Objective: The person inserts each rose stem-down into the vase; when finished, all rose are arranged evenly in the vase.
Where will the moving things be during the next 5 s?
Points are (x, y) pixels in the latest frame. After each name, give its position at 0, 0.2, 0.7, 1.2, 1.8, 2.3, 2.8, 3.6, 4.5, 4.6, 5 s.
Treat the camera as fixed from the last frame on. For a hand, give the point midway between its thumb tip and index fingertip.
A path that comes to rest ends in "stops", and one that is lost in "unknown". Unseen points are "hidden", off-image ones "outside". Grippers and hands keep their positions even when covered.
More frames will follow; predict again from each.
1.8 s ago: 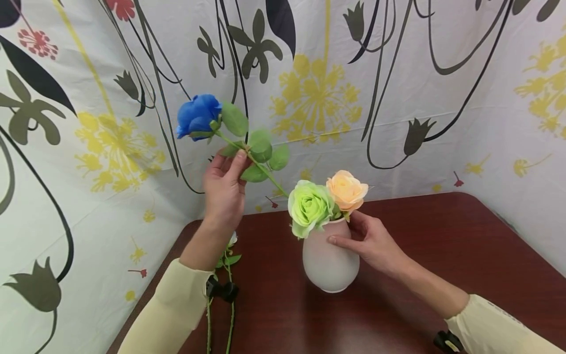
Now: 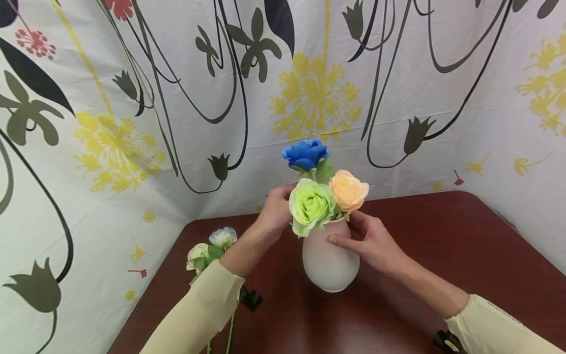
left hand: (317, 194) (316, 192) (308, 187) (313, 187) (314, 189) (312, 190) (291, 187) (231, 206) (226, 247) (226, 249) (230, 256)

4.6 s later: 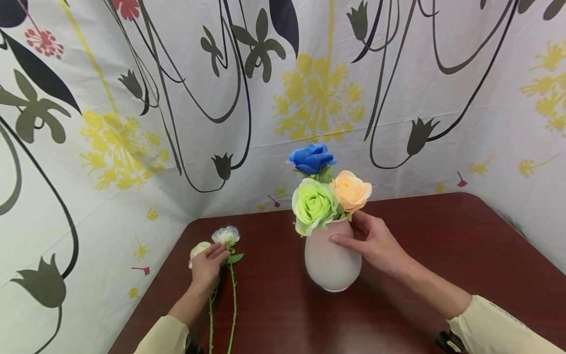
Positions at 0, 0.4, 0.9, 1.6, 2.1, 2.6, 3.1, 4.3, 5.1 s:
white rose with pale blue edges: (226, 236) (226, 236) (229, 238) (232, 240) (237, 240) (248, 238) (257, 220) (197, 141) (99, 129)
left hand: (229, 247) (232, 254) (238, 259) (243, 264) (246, 265) (251, 262) (251, 247) (229, 183) (179, 148)

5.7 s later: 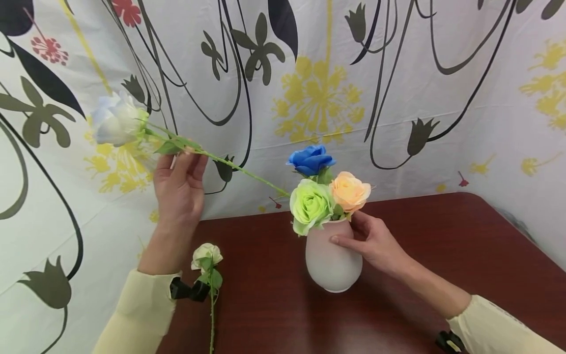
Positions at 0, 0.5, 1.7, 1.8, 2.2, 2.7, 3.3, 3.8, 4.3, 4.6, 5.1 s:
white rose with pale blue edges: (119, 121) (190, 123) (267, 119) (278, 123) (304, 136) (319, 156) (320, 163) stops
left hand: (195, 145) (246, 156) (298, 168) (304, 171) (313, 182) (316, 199) (315, 206) (303, 195) (269, 188) (245, 190) (214, 207)

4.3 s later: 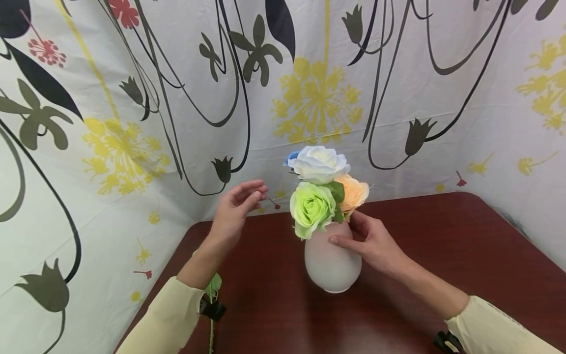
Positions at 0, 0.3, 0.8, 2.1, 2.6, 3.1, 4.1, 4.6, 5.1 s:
cream rose: (207, 256) (207, 256) (207, 256) (207, 256) (204, 260) (209, 261) (225, 259) (248, 252) (251, 237)
left hand: (268, 188) (243, 191) (212, 208) (209, 264) (211, 270) (218, 276) (232, 276) (245, 268) (249, 253)

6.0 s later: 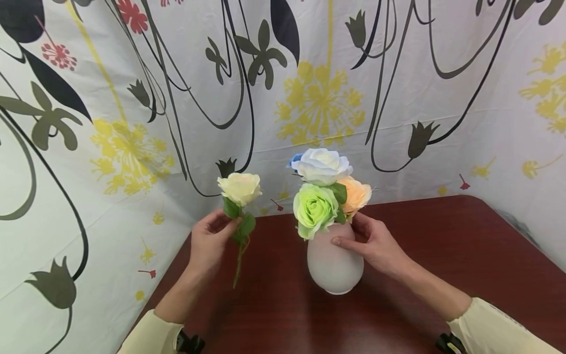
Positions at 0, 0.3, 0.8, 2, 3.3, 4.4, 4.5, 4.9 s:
cream rose: (240, 189) (218, 169) (177, 132) (172, 114) (265, 165) (283, 181) stops
left hand: (245, 215) (232, 198) (209, 164) (217, 143) (288, 187) (304, 202) (303, 202) (298, 201)

